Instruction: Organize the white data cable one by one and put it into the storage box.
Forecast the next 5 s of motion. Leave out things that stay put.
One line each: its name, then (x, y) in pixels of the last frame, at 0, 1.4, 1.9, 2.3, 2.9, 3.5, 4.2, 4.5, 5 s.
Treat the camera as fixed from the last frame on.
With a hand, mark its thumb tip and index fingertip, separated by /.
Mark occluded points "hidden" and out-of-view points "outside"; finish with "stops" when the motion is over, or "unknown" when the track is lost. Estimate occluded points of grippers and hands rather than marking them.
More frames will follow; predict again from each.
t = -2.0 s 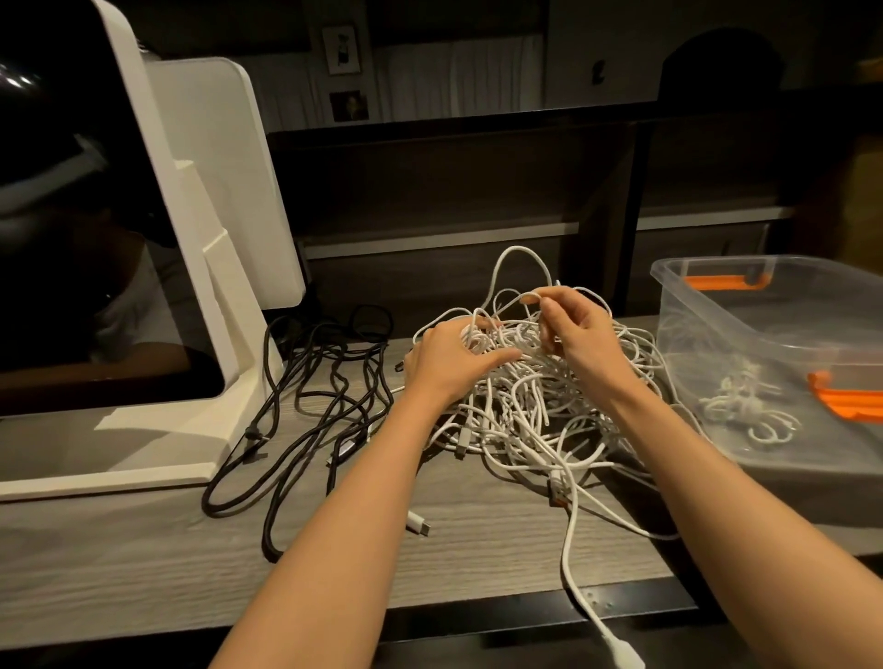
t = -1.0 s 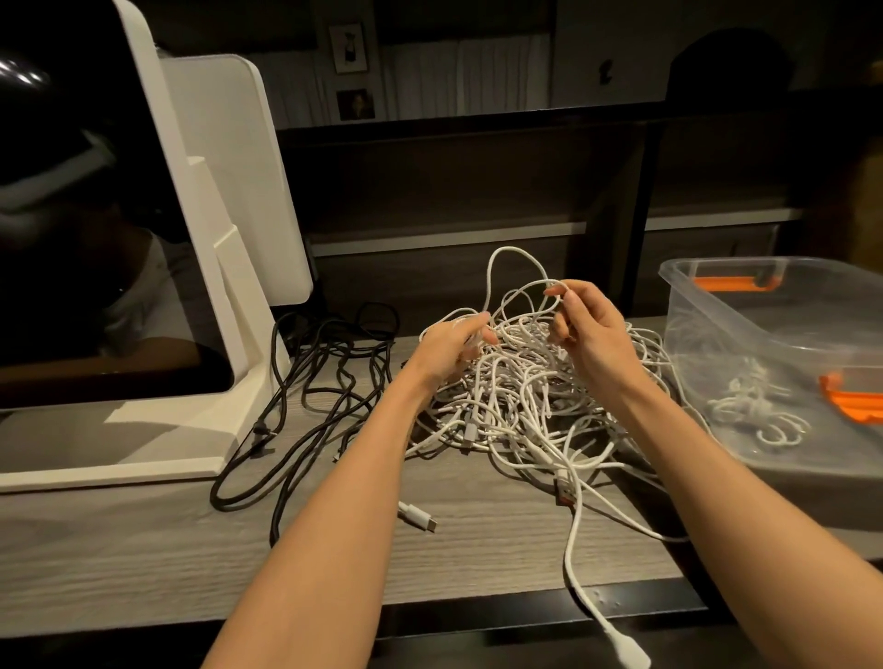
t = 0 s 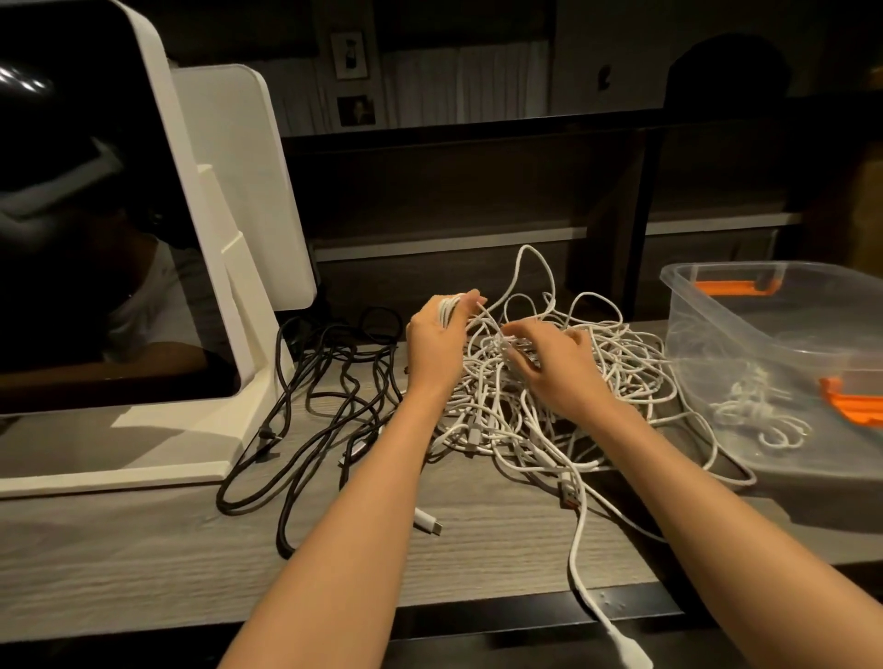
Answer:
white data cable: (453, 310) (466, 318) (445, 315) (482, 337) (465, 320) (478, 318) (490, 335) (485, 334) (465, 315)
left hand: (471, 292)/(480, 307) (489, 303)/(504, 326) (460, 296)/(477, 316) (509, 329)/(482, 363) (485, 312)/(489, 318) (514, 310)/(514, 315) (528, 329)/(510, 360) (521, 333)/(514, 345) (493, 298)/(501, 319)
right hand: (504, 343)/(499, 322) (547, 341)/(538, 327) (563, 310)/(570, 302) (544, 330)/(543, 334) (525, 329)/(524, 326) (517, 322)/(528, 316) (539, 302)/(532, 309) (576, 287)/(558, 291) (527, 321)/(518, 328)

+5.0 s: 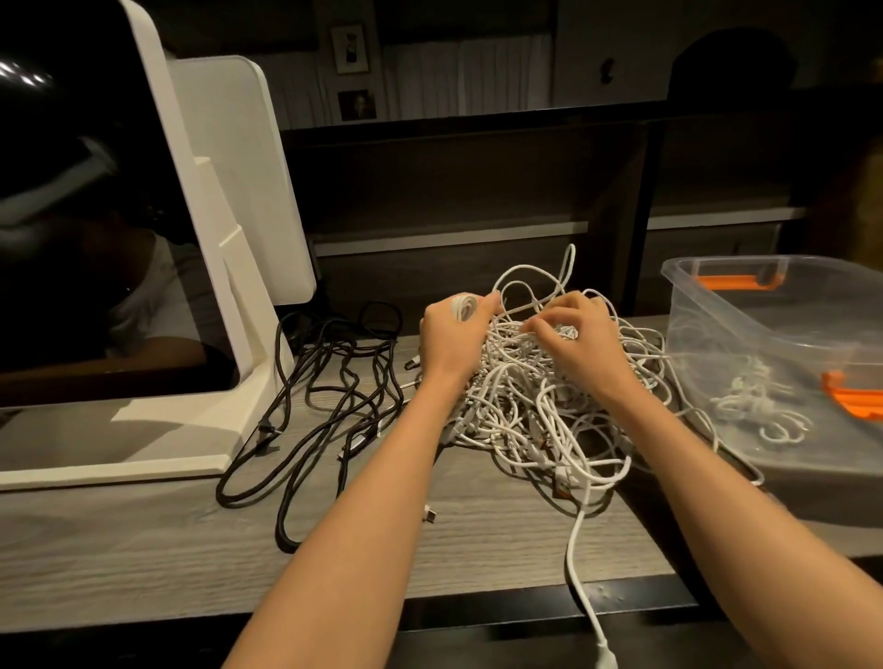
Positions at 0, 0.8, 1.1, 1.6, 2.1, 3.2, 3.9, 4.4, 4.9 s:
white data cable: (465, 309) (478, 333) (485, 325) (481, 309) (485, 317) (471, 311) (461, 323) (491, 319) (500, 318)
left hand: (493, 292)/(501, 313) (503, 340)/(480, 354) (489, 320)/(476, 342) (509, 300)/(508, 314) (514, 304)/(511, 322) (480, 280)/(497, 305) (439, 275)/(478, 283) (479, 271)/(501, 335) (525, 301)/(524, 346)
right hand: (527, 315)/(519, 322) (603, 281)/(589, 277) (539, 301)/(537, 306) (495, 339)/(495, 332) (523, 315)/(514, 322) (509, 332)/(512, 328) (522, 331)/(526, 334) (511, 310)/(522, 339) (533, 321)/(547, 345)

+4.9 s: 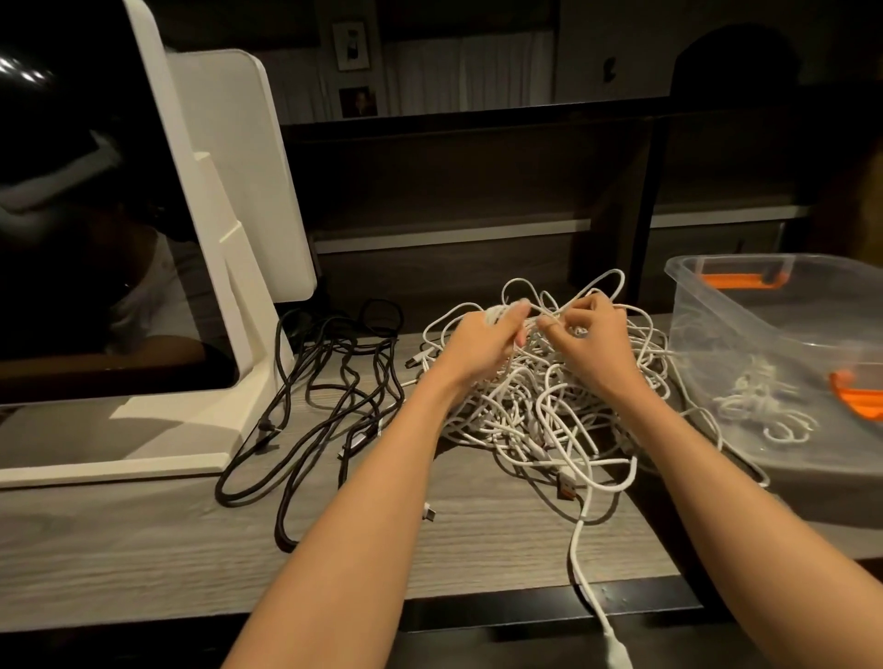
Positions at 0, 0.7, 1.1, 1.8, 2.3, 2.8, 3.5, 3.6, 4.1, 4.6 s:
white data cable: (502, 316) (483, 328) (514, 309) (501, 303) (495, 309) (500, 315) (518, 334) (512, 326) (495, 322) (520, 317)
left hand: (528, 299)/(526, 345) (459, 262)/(477, 303) (504, 254)/(514, 311) (517, 280)/(503, 325) (503, 272)/(523, 318) (471, 263)/(520, 325) (493, 272)/(527, 304) (482, 270)/(507, 294) (480, 281)/(485, 298) (511, 275)/(525, 296)
right hand: (535, 319)/(549, 343) (522, 306)/(546, 328) (524, 298)/(560, 327) (541, 298)/(540, 302) (537, 278)/(532, 280) (509, 317)/(534, 326) (506, 303)/(512, 314) (509, 309)/(522, 330) (489, 328)/(489, 330) (519, 309)/(518, 326)

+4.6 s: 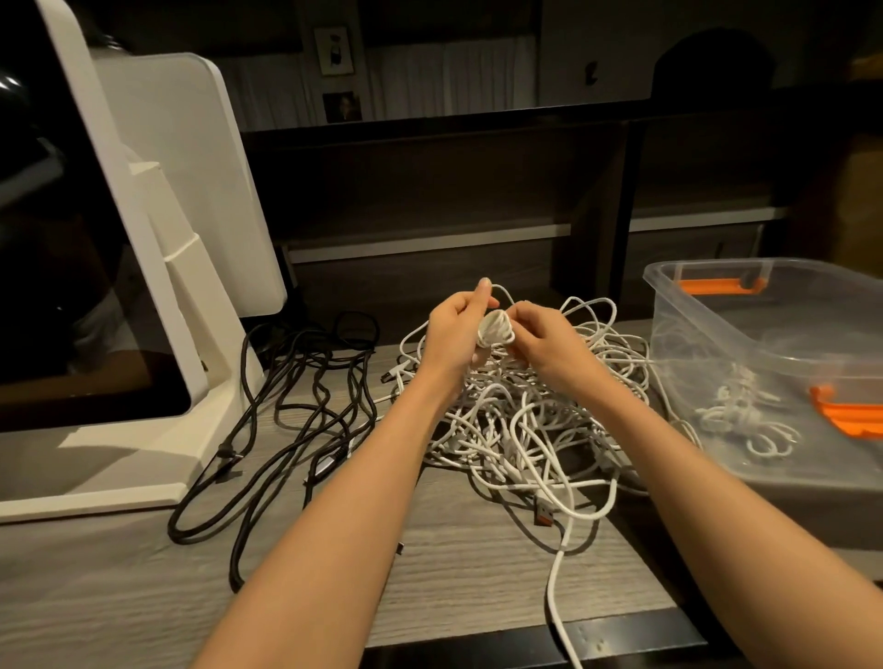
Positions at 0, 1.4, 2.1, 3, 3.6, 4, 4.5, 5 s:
white data cable: (495, 330) (489, 344) (486, 322) (467, 327) (486, 324) (499, 321) (507, 324) (511, 326)
left hand: (485, 286)/(500, 308) (482, 297)/(502, 319) (495, 309)/(498, 326) (463, 294)/(480, 317) (482, 294)/(489, 316) (494, 298)/(497, 307) (522, 334)/(507, 314) (515, 327)/(508, 321)
right hand: (494, 321)/(493, 339) (489, 320)/(497, 339) (492, 328)/(512, 343) (487, 314)/(491, 340) (485, 327)/(493, 350) (492, 311)/(498, 348) (526, 290)/(516, 322) (518, 309)/(506, 319)

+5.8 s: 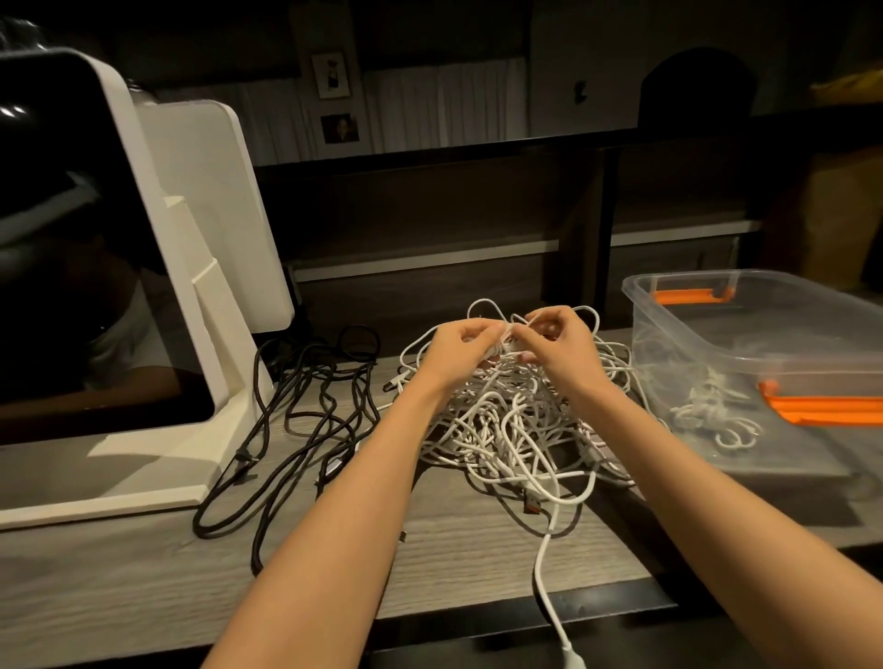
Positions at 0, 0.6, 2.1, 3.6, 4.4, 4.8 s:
white data cable: (508, 334) (644, 261) hidden (702, 419) stops
white data cable: hidden hidden (540, 377) (503, 332) (468, 323) (468, 335)
left hand: (503, 324)/(514, 321) (652, 266)/(611, 257) (517, 366)/(534, 382) (499, 305)/(513, 315) (426, 295)/(455, 286) (432, 299)/(481, 307)
right hand: (512, 323)/(525, 318) (684, 240)/(686, 234) (547, 373)/(549, 384) (502, 329)/(500, 332) (510, 341)/(498, 320) (492, 349)/(495, 343)

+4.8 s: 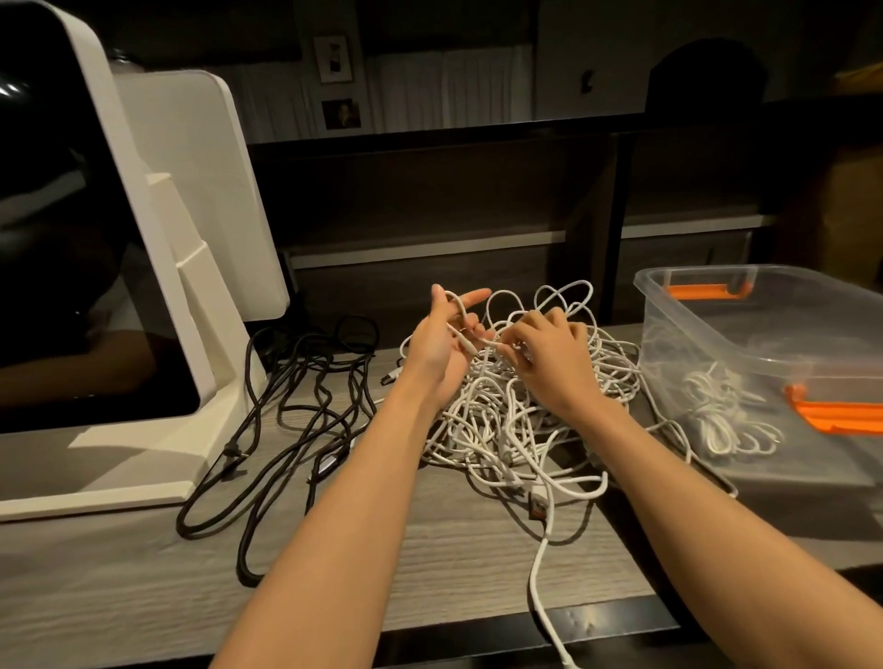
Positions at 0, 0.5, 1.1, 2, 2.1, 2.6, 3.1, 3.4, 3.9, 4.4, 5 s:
white data cable: (472, 327) (463, 339) (484, 339) (486, 333) (482, 328) (451, 301) (456, 304) (451, 318) (435, 308) (484, 314) (494, 323)
left hand: (435, 289)/(486, 299) (440, 295)/(467, 329) (462, 292)/(474, 347) (492, 316)/(504, 361) (484, 308)/(502, 339) (426, 284)/(461, 285) (437, 282)/(482, 297) (434, 286)/(459, 312) (436, 296)/(458, 317) (501, 294)/(489, 345) (508, 311)/(496, 356)
right hand: (497, 343)/(500, 336) (520, 322)/(527, 321) (511, 335)/(523, 325) (519, 336)/(518, 324) (520, 337)/(516, 319) (525, 328)/(532, 308) (508, 338)/(505, 300) (509, 345)/(507, 324) (517, 340)/(512, 334) (508, 310)/(514, 317) (524, 313)/(521, 311)

